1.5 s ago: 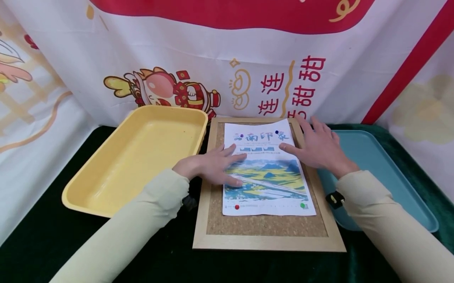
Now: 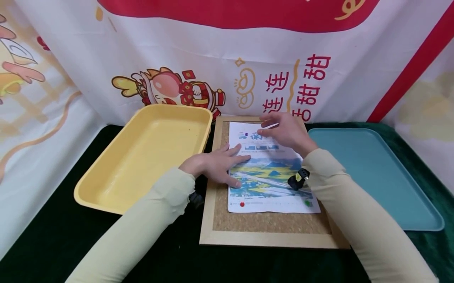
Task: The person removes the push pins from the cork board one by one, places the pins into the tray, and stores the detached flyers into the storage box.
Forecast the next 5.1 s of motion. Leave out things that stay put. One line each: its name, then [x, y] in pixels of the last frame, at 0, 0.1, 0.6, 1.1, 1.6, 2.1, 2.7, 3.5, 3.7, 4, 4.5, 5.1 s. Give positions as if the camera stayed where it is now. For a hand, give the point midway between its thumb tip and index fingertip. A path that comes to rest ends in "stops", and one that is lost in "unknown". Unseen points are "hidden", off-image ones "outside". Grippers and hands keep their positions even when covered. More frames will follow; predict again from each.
right hand: [255, 126] [254, 127] [247, 135] stops

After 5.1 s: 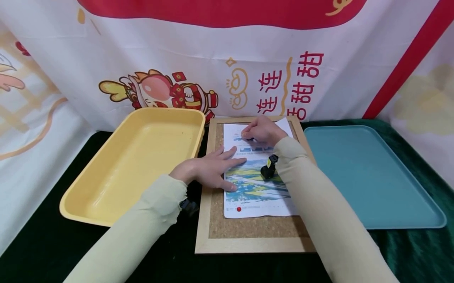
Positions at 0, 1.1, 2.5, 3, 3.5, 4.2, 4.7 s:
right hand: [239, 137] [261, 126] [293, 125] [304, 123] [314, 127] [321, 133] [321, 135]

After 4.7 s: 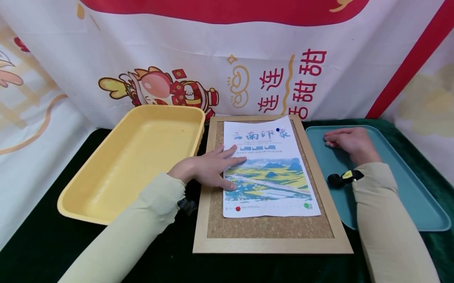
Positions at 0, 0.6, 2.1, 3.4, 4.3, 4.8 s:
right hand: [323, 135] [323, 134] [323, 131] [296, 116] [278, 127] [277, 133]

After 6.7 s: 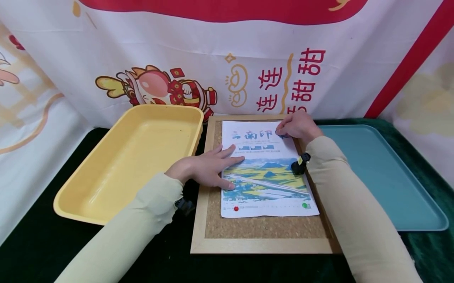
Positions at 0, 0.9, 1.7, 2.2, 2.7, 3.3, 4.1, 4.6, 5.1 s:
dark blue push pin: [277, 131] hidden hidden hidden hidden hidden [323, 132] [326, 138] [326, 144]
right hand: [273, 131] [277, 135] [280, 132] [287, 125] [295, 122] [305, 123] [318, 129] [323, 135] [324, 139]

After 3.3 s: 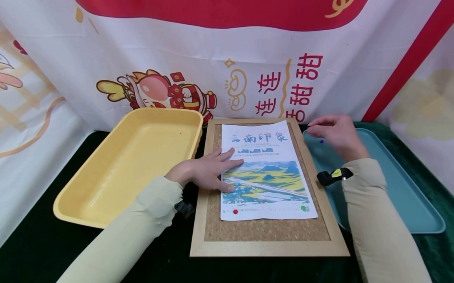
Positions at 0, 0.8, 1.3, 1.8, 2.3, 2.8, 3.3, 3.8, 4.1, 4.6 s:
dark blue push pin: hidden [321, 135] [325, 141] [325, 147] stops
right hand: [303, 126] [317, 132] [321, 138] [322, 142] [320, 143] [320, 144] [320, 143] [321, 141] [321, 139] [309, 130]

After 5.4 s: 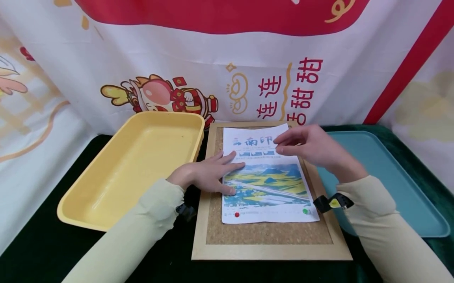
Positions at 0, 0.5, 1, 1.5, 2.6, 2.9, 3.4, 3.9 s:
red push pin: [237, 215] [237, 215] [237, 215] [237, 215] [236, 214] [237, 216] [240, 205] [246, 189]
right hand: [271, 147] [256, 161] [243, 175] [234, 196] [235, 216] [235, 217] [238, 204] [245, 190]

